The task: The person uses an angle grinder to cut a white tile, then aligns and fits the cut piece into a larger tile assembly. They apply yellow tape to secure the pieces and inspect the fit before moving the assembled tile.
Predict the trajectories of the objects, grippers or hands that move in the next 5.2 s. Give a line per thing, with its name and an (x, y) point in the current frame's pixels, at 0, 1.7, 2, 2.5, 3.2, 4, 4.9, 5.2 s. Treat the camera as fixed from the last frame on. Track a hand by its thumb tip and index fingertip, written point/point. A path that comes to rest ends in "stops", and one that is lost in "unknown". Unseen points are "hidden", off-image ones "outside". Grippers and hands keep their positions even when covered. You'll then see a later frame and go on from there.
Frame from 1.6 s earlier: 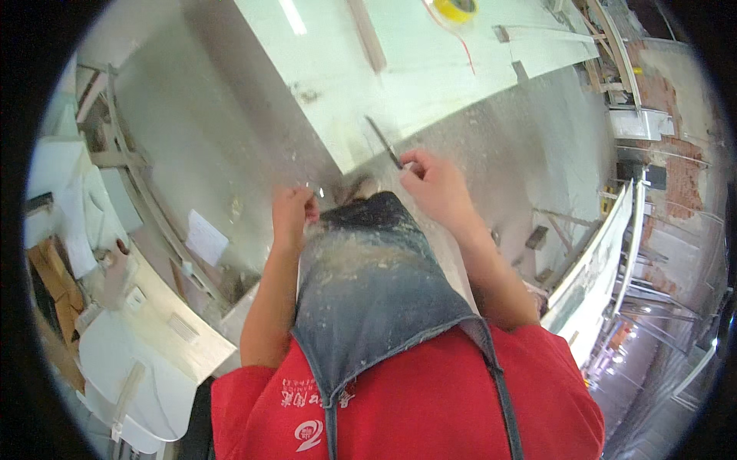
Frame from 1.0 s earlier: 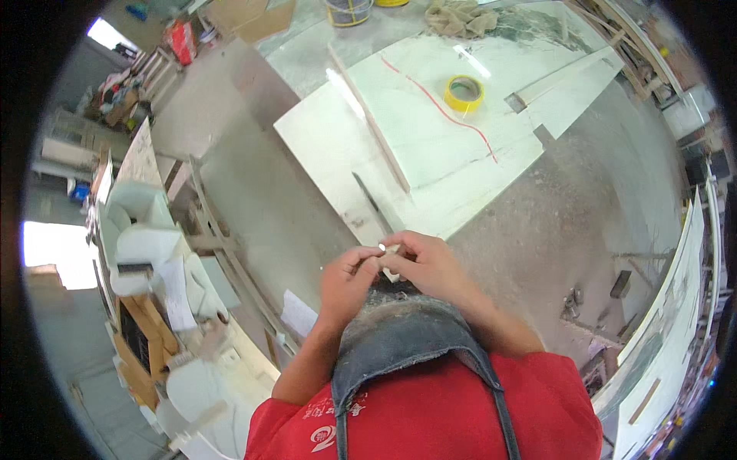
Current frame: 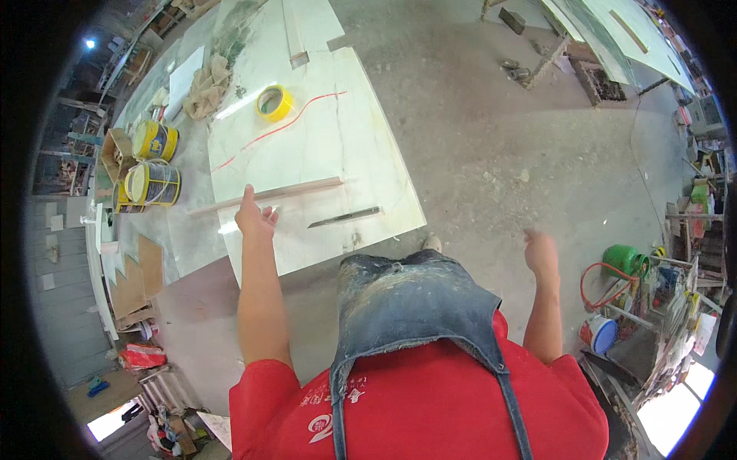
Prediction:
narrow white tile strip: (267, 194) (340, 286) (340, 280) (341, 251) (338, 249) (337, 251) (340, 244) (326, 241)
left hand: (251, 185)/(251, 200) (300, 304)/(307, 287) (253, 310)/(258, 301) (249, 287)/(251, 279) (249, 285)/(246, 277) (253, 285)/(249, 281) (257, 282)/(251, 272) (234, 282)/(237, 277)
right hand: (529, 241)/(528, 231) (387, 267)/(387, 256) (385, 262)/(383, 258) (369, 244)/(369, 240) (366, 236)/(366, 235) (373, 234)/(375, 230) (364, 236)/(364, 233) (348, 240)/(350, 235)

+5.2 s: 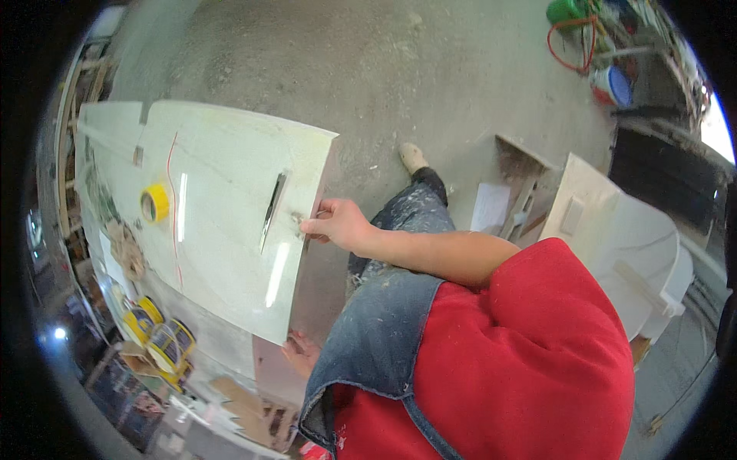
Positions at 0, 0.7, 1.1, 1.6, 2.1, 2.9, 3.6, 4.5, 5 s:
narrow white tile strip: (310, 236) (305, 246) (359, 249) (299, 261) (227, 252) (223, 245) hidden hidden hidden
narrow white tile strip: hidden hidden hidden hidden hidden hidden hidden (71, 155) (82, 177)
left hand: (282, 343)/(282, 335) (283, 352)/(285, 349) (304, 347)/(293, 346) (324, 329)/(315, 314) (245, 297)/(242, 293) (239, 292)/(229, 292) (184, 220)/(171, 228) (102, 130)/(96, 139) (102, 179)/(101, 191)
right hand: (303, 226)/(304, 217) (304, 237)/(305, 225) (362, 246)/(360, 227) (287, 268)/(281, 243) (326, 250)/(325, 225) (425, 53)/(418, 53) outside outside (94, 56)/(96, 56)

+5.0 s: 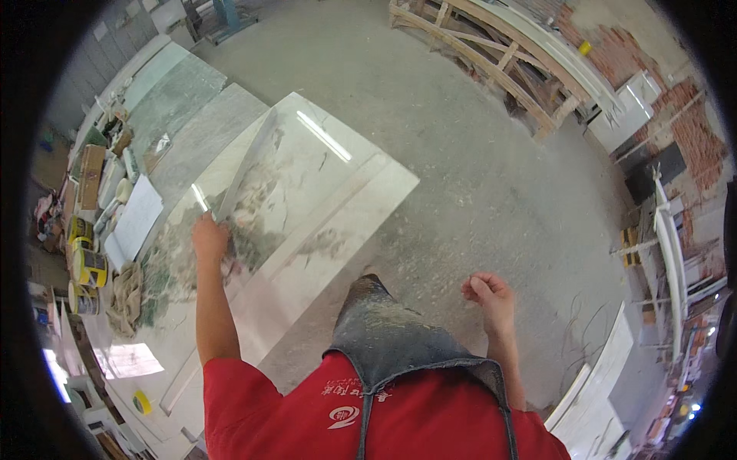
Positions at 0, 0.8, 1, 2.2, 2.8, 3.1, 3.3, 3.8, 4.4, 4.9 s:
narrow white tile strip: (238, 178) (361, 101) (391, 110) (359, 132) (361, 135) (352, 134) (347, 131) (346, 134) (353, 128) (358, 132)
left hand: (221, 227)/(210, 215) (369, 154)/(366, 160) (409, 141)/(403, 146) (415, 193)/(416, 210) (412, 198)/(413, 215) (420, 204)/(419, 218) (423, 210)/(424, 226) (427, 217)/(423, 228) (415, 202)/(413, 215) (412, 201)/(411, 216)
right hand: (476, 280)/(472, 279) (361, 58)/(346, 65) (352, 64)/(341, 72) (303, 110)/(301, 119) (297, 114)/(297, 122) (304, 118)/(301, 125) (306, 117)/(303, 125) (307, 116)/(299, 123) (302, 108)/(287, 107) (298, 109)/(284, 106)

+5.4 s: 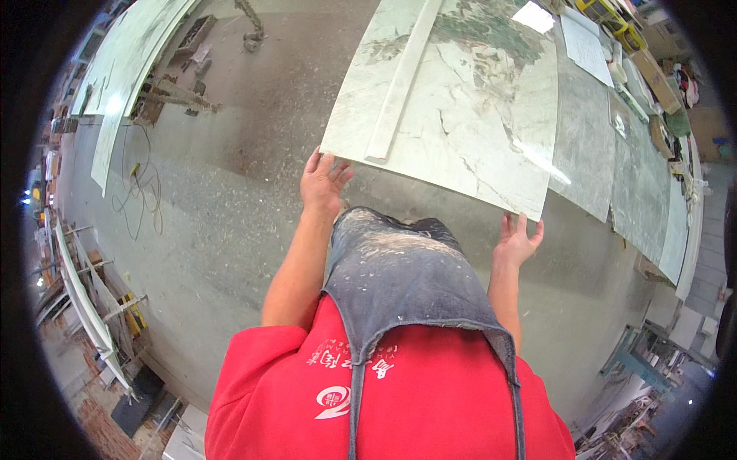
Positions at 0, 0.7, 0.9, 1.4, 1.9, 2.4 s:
left hand: (330, 154)/(326, 147) (332, 153)/(326, 146) (332, 151)/(329, 143) (312, 148)/(310, 142) (314, 150)/(313, 144) (321, 151)/(320, 144)

